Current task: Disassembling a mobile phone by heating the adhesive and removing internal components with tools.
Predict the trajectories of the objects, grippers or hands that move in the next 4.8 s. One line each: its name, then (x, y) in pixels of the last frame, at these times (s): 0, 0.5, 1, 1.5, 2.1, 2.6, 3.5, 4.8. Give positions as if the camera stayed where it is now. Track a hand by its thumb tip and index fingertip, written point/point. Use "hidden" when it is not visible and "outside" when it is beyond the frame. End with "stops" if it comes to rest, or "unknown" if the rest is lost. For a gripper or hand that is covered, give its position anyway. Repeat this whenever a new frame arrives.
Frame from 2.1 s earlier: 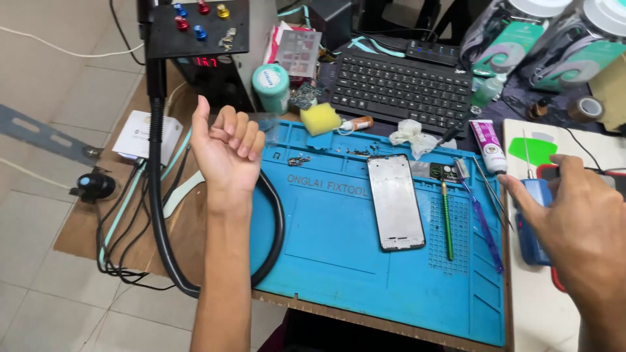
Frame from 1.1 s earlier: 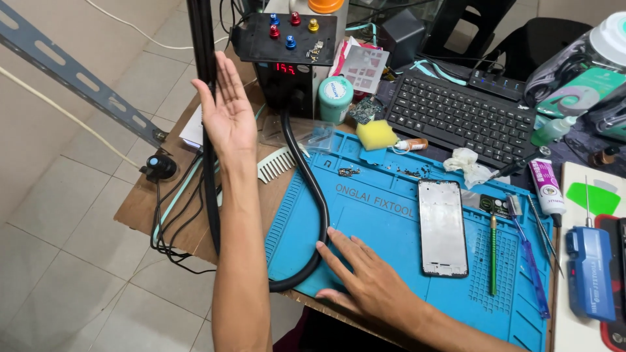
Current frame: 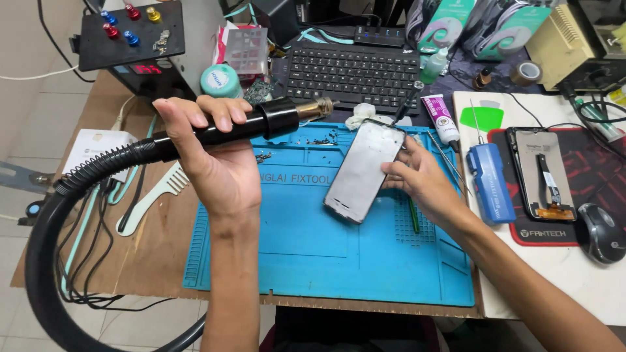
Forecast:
black hot air gun with hose: (240, 125) (289, 111) (293, 116) (301, 117) (299, 112) (307, 115) (307, 117) (300, 117)
phone frame with silver plate: (365, 170) (370, 162) (370, 156) (368, 159) (383, 142) stops
left hand: (159, 109)/(201, 129) (238, 55)/(271, 106) (280, 94)/(282, 128) (287, 101)/(300, 138) (275, 97)/(295, 131) (285, 101)/(308, 138) (292, 100)/(306, 140) (281, 94)/(299, 137)
right hand: (382, 166)/(378, 139) (396, 163)/(405, 169) (401, 160)/(412, 169) (404, 165)/(389, 156) (412, 162)/(405, 143) stops

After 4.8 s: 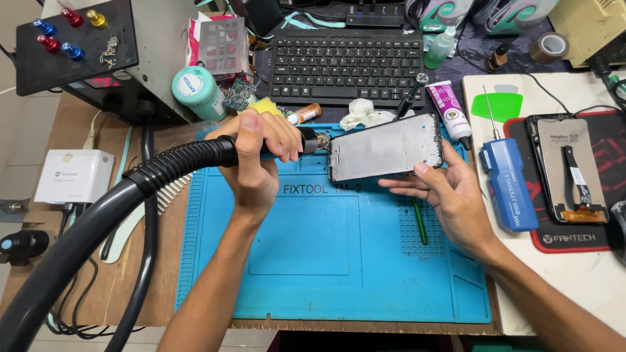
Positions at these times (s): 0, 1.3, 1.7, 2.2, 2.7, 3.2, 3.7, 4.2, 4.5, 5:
black hot air gun with hose: (272, 147) (267, 150) (268, 147) (268, 143) (266, 142) (263, 140) (258, 144) (257, 147) stops
left hand: (250, 112)/(280, 159) (248, 112)/(276, 165) (247, 108)/(277, 161) (245, 108)/(277, 156) (234, 106)/(273, 153) (232, 105)/(271, 152) (231, 106)/(267, 156) (229, 106)/(265, 158) stops

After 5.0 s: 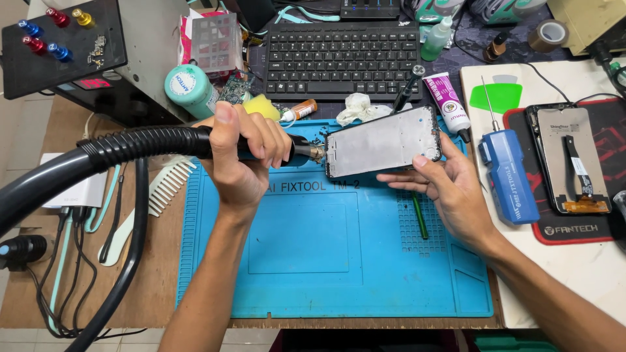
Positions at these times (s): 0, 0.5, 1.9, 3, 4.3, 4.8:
black hot air gun with hose: (249, 148) (248, 146) (247, 138) (240, 137) (315, 164) (331, 170)
phone frame with silver plate: (381, 143) (382, 143) (379, 146) (380, 145) (365, 186) (365, 186)
black computer mouse: (620, 215) (620, 215) (620, 215) (620, 215) outside outside
left hand: (222, 105)/(258, 160) (220, 105)/(257, 158) (209, 102)/(254, 150) (190, 98)/(240, 143) (273, 114)/(300, 170) (286, 119)/(309, 174)
right hand: (418, 161)/(409, 136) (417, 162)/(409, 136) (429, 146)/(403, 146) (428, 151)/(402, 147) (615, 220)/outside outside

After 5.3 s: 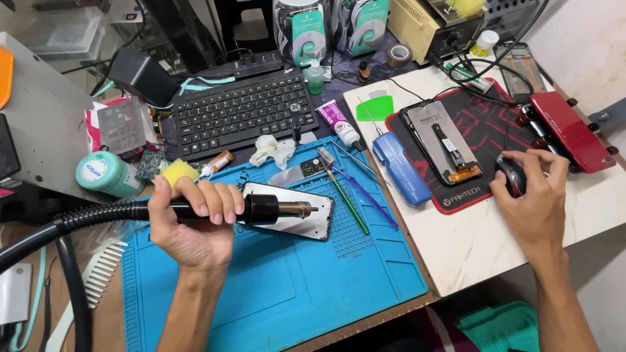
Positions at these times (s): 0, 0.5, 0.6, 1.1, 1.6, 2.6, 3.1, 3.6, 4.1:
black hot air gun with hose: (217, 209) (215, 211) (215, 210) (203, 206) (186, 206) (149, 211) (176, 209) (164, 211) (161, 214)
black computer mouse: (512, 175) (516, 175) (516, 175) (515, 175) (497, 180) stops
left hand: (161, 178)/(199, 218) (158, 178)/(198, 220) (157, 178)/(198, 220) (142, 177)/(185, 215) (126, 175)/(171, 214) (104, 190)/(160, 220) (147, 187)/(190, 221) (135, 186)/(180, 220) (134, 185)/(176, 225)
right hand: (503, 176)/(506, 155) (506, 176)/(513, 155) (506, 176)/(512, 155) (506, 174)/(511, 154) (470, 168)/(476, 149) (307, 235)/(288, 185) (309, 230)/(298, 176) stops

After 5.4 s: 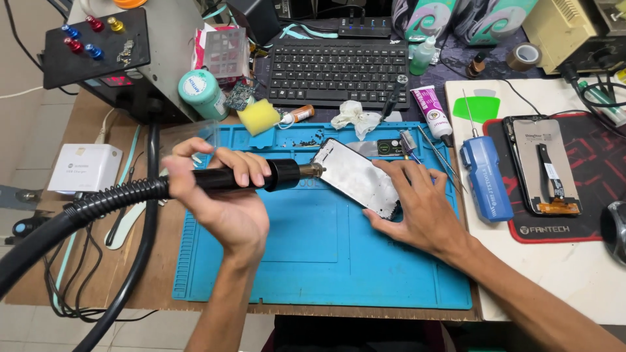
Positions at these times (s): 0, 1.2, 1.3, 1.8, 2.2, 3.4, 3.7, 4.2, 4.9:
black hot air gun with hose: (240, 177) outside outside outside (43, 72) (62, 90) stops
phone frame with silver plate: (357, 178) (339, 186) stops
left hand: (167, 164)/(206, 150) outside outside outside (34, 109)/(31, 112) (91, 100)/(123, 116) (158, 100)/(147, 104) (158, 102)/(148, 106) (158, 102)/(147, 109)
right hand: (369, 211)/(373, 161) (150, 302)/(146, 270) (161, 302)/(162, 264) (197, 290)/(198, 248) (192, 287)/(191, 246) (193, 286)/(191, 245) (192, 280)/(202, 243) (294, 209)/(290, 170) (335, 200)/(334, 151)

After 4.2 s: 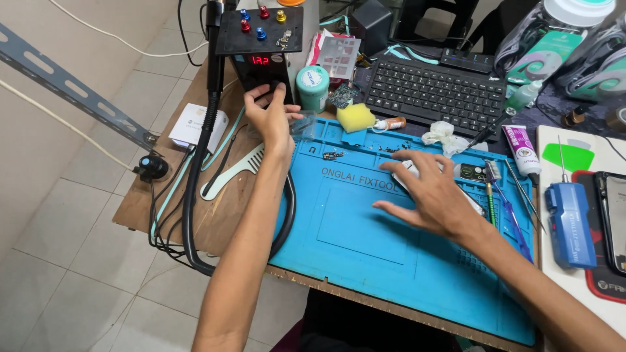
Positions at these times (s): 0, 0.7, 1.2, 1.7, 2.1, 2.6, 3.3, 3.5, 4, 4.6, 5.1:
phone frame with silver plate: (430, 191) (432, 190) (457, 180) (493, 198) (476, 179) (460, 149) (430, 95) (432, 98) (448, 95) (444, 95) (436, 95)
blue electric glue remover tool: (570, 225) (570, 225) (570, 225) (570, 225) (567, 211) (585, 207) (519, 182) (508, 196) (499, 204) (496, 206) (505, 203)
left hand: (280, 85)/(268, 87) (277, 85)/(264, 89) (339, 107)/(337, 105) (483, 171)/(476, 183) (488, 206)/(467, 167) (436, 150)/(429, 136) (403, 71)/(410, 63) (425, 93)/(419, 67) (435, 96)/(431, 77) (431, 95)/(425, 77) (422, 93)/(416, 74)
right hand: (378, 204)/(382, 169) (415, 207)/(425, 162) (433, 193)/(460, 151) (494, 182)/(508, 157) (554, 198)/(600, 174) (579, 184)/(605, 172) (499, 190)/(507, 159) (491, 204)/(498, 173) (484, 216)/(492, 179) (481, 217)/(491, 180) (489, 215)/(500, 177)

